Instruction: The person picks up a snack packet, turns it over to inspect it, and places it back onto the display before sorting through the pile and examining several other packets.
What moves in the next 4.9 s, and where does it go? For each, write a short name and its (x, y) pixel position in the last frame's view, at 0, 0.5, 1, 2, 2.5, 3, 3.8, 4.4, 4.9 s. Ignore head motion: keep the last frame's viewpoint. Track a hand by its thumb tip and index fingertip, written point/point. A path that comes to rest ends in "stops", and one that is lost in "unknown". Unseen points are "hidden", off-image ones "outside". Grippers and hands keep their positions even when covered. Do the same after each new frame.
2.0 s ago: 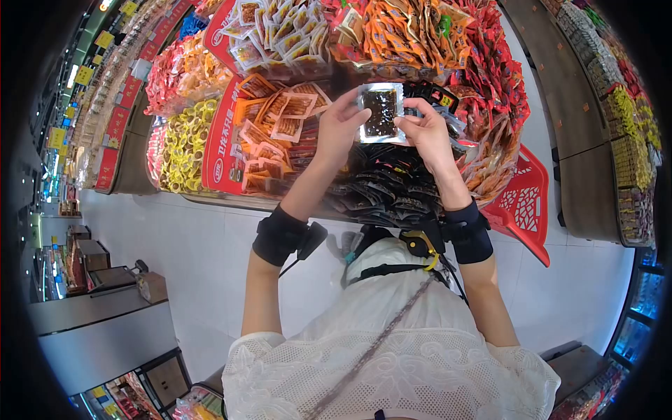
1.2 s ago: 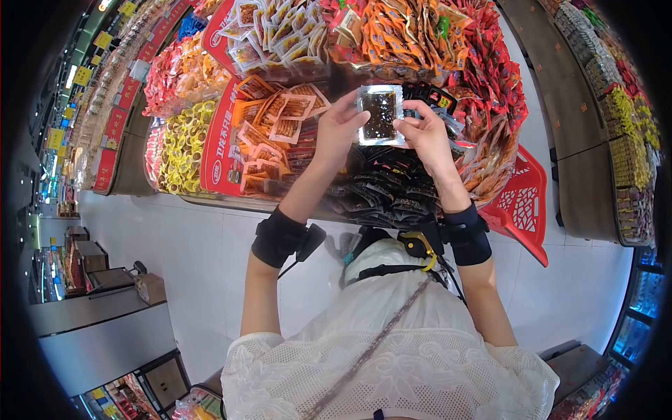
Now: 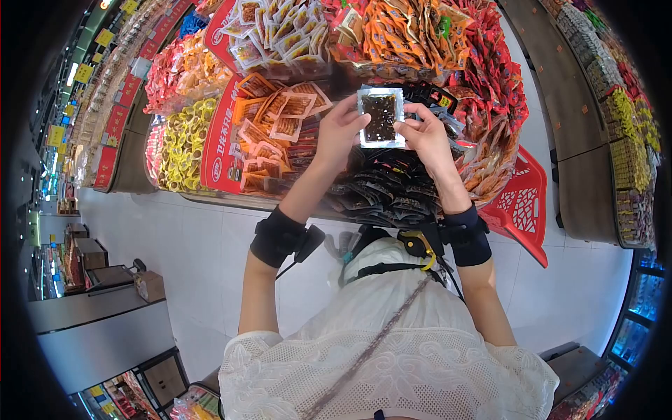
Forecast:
black snack packet with yellow label and clear back: (380, 118) (388, 97) (395, 119) (398, 121) (400, 122) (400, 124) (385, 112) (388, 131) (399, 118)
left hand: (369, 115)/(364, 94) (377, 121)/(379, 107) (366, 120)/(355, 100) (383, 141)/(380, 129) (385, 143)/(383, 130) (389, 145)/(388, 131) (360, 98)/(360, 90) (383, 108)/(381, 99) (381, 132)/(380, 122)
right hand: (396, 125)/(399, 112) (389, 119)/(389, 93) (421, 104)/(408, 101) (423, 105)/(412, 110) (423, 106)/(411, 111) (424, 109)/(412, 113) (425, 118)/(412, 111) (398, 131)/(395, 119) (414, 115)/(409, 108)

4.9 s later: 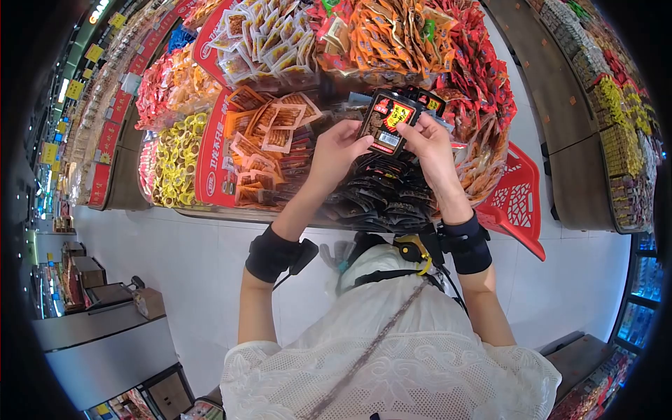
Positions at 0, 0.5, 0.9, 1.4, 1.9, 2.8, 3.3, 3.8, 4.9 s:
black snack packet with yellow label and clear back: (388, 124) (391, 138) stops
left hand: (372, 139)/(370, 129) (372, 153)/(376, 143) (371, 153)/(375, 144) (372, 152)/(376, 143) (371, 152)/(376, 143) (369, 154)/(375, 144) stops

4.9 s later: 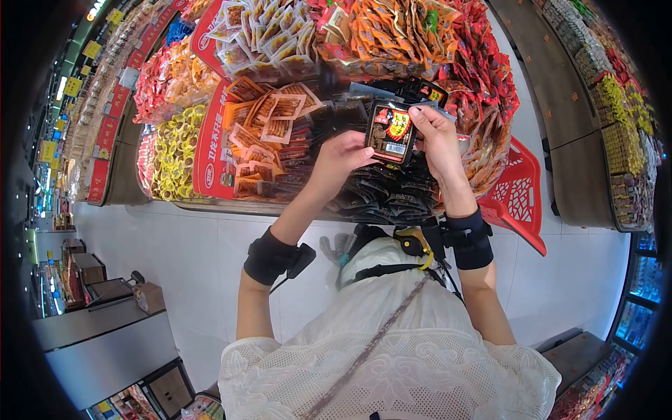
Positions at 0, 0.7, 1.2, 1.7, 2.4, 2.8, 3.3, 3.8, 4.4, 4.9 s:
black snack packet with yellow label and clear back: (391, 132) (391, 104) (398, 117) (392, 123) (380, 121) (376, 126) (379, 137) (376, 115) (393, 124) (362, 127)
right hand: (414, 109)/(403, 115) (401, 110)/(387, 102) (423, 105)/(409, 96) (414, 108)/(401, 103) (411, 109)/(395, 106) (399, 115)/(394, 114) (396, 110)/(389, 116) (394, 111)/(392, 106) (408, 122)/(408, 121) (377, 127)/(380, 126)

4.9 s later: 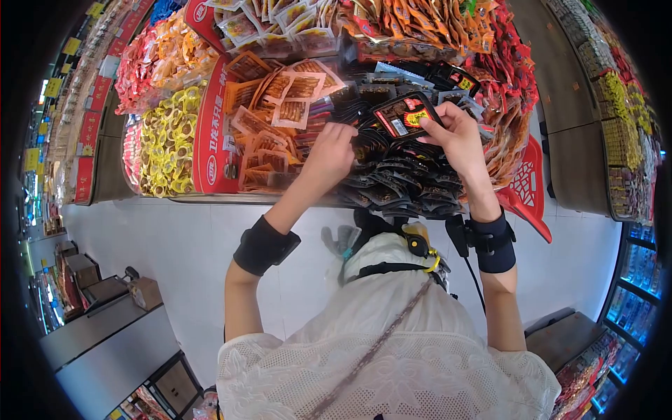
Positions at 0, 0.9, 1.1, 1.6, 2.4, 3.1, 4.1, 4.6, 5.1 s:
left hand: (348, 146)/(354, 133) (355, 169)/(358, 159) (353, 168)/(358, 157) (348, 160)/(358, 152) (349, 149)/(350, 139) (374, 100)/(372, 82) (463, 136)/(471, 123) (463, 114)/(466, 89) (465, 112)/(462, 111)
right hand: (423, 119)/(426, 117) (374, 152)/(377, 148) (379, 146)/(380, 142) (379, 139)/(378, 138) (439, 144)/(434, 147) (463, 134)/(453, 134) (479, 136)/(460, 155) (492, 143)/(483, 138) (483, 148)/(483, 144)

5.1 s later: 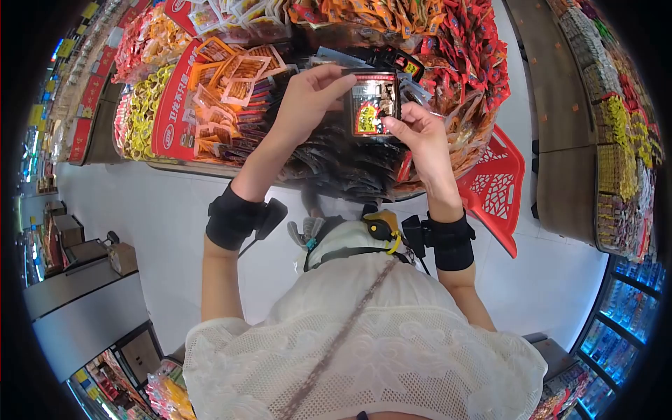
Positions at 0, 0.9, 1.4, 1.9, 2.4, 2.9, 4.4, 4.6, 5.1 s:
black snack packet with yellow label and clear back: (373, 104) (376, 97) (384, 98) (386, 117) (394, 92) (394, 87) (377, 114) (377, 118) (380, 119)
left hand: (353, 78)/(355, 79) (355, 65)/(358, 66) (364, 67)/(366, 66) (365, 105)/(365, 98) (368, 102)/(370, 101) (372, 101)/(370, 97) (357, 89)/(362, 85) stops
right hand: (386, 120)/(388, 116) (388, 117)/(387, 110) (398, 116)/(399, 110) (400, 99)/(397, 88) (426, 83)/(419, 81) (410, 81)/(401, 82) (392, 108)/(385, 106) (393, 111)/(385, 108) (406, 113)/(392, 109)

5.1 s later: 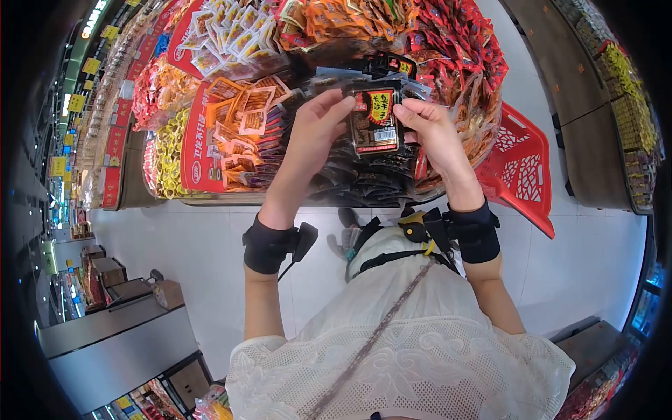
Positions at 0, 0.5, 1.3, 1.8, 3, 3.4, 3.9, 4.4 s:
black snack packet with yellow label and clear back: (375, 119) (376, 119) (375, 115) (375, 114) (384, 95) (383, 98) (377, 101) (374, 111)
left hand: (349, 100)/(355, 94) (347, 99)/(354, 95) (344, 96)/(351, 91) (344, 95)/(350, 91) (362, 115)/(364, 104) (363, 117)/(365, 105) (358, 104)/(357, 91) (351, 87)/(358, 84)
right hand: (396, 108)/(384, 107) (398, 106)/(385, 107) (396, 102)/(384, 100) (396, 101)/(384, 100) (407, 86)/(396, 86) (404, 88)/(395, 93) (400, 92)/(390, 93) (393, 101)/(384, 102)

